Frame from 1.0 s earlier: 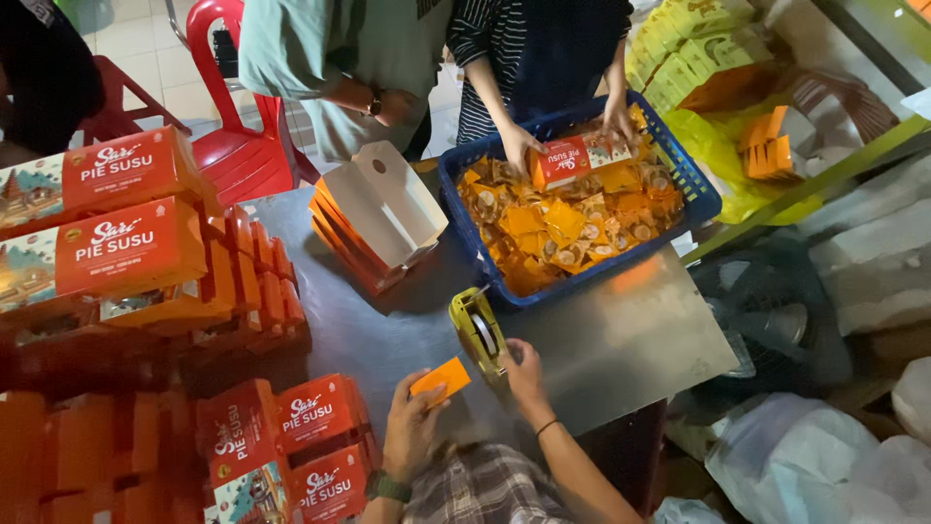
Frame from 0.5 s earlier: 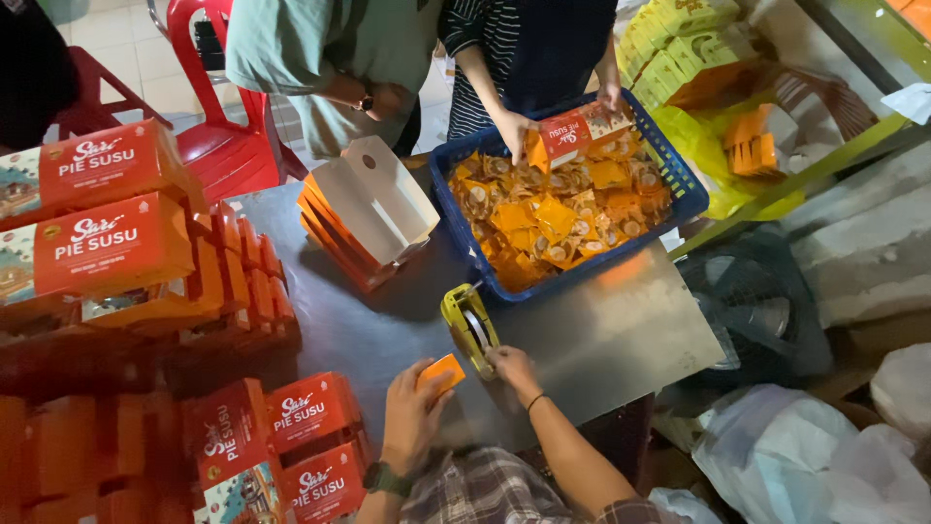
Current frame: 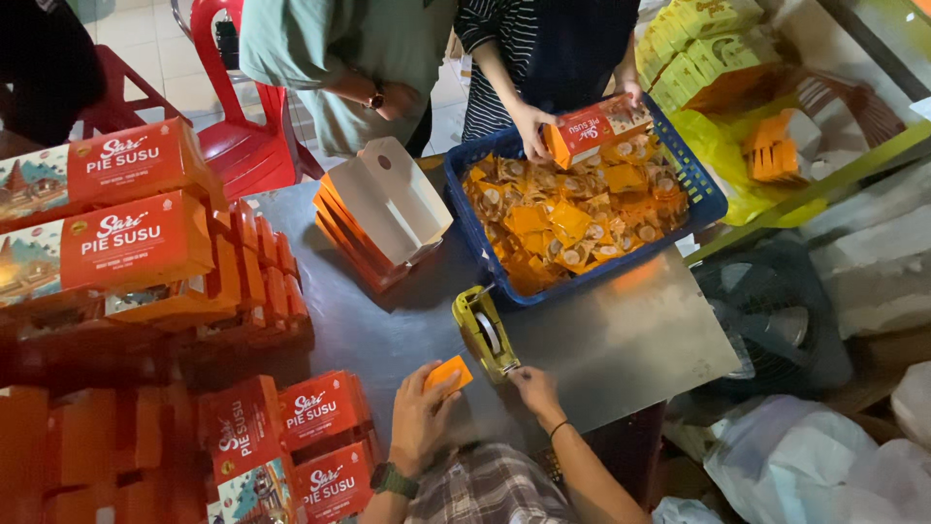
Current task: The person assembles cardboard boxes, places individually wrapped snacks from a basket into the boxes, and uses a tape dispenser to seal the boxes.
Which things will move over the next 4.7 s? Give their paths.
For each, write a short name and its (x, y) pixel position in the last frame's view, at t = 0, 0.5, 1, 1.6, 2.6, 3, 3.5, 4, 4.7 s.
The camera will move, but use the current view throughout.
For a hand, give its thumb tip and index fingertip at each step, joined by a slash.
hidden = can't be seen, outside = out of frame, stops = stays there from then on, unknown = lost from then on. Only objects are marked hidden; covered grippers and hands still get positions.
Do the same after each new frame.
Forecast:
piece of clear tape: (511, 373) (521, 372) (566, 206) (476, 342) (466, 360) hidden hidden hidden hidden
left hand: (456, 402)/(458, 383) (457, 402)/(458, 383) (460, 405)/(462, 384) (461, 400)/(459, 391) (459, 398)/(452, 394) (461, 398)/(449, 393) (459, 401)/(449, 389) (464, 384)/(445, 373) (430, 401)/(405, 382)
right hand: (510, 376)/(510, 383) (522, 376)/(526, 381) (530, 257)/(561, 217) (469, 384)/(477, 353) (460, 384)/(467, 369) (460, 389)/(465, 375) (471, 399)/(470, 387) (469, 383)/(461, 377) (493, 401)/(482, 394)

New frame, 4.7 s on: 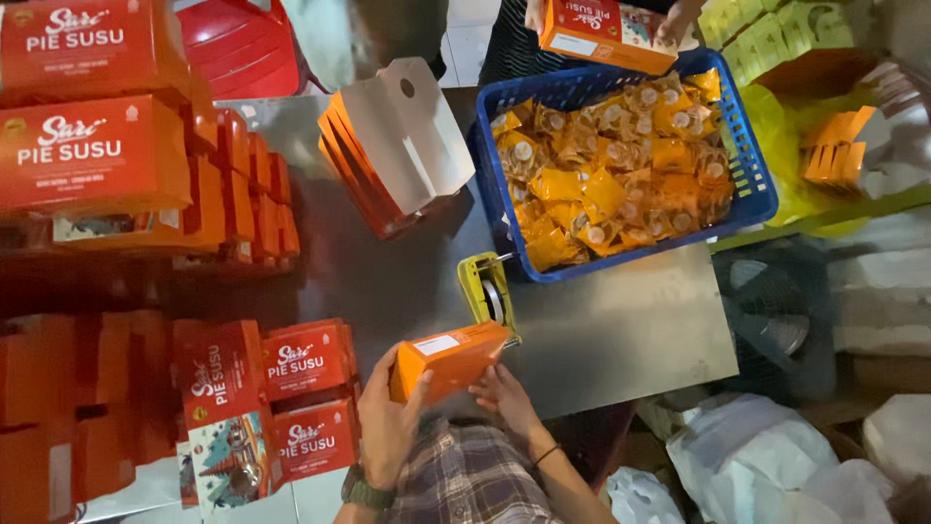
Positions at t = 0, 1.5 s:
left hand: (425, 379)/(400, 352) (440, 351)/(420, 340)
right hand: (488, 376)/(476, 363) (473, 346)/(464, 353)

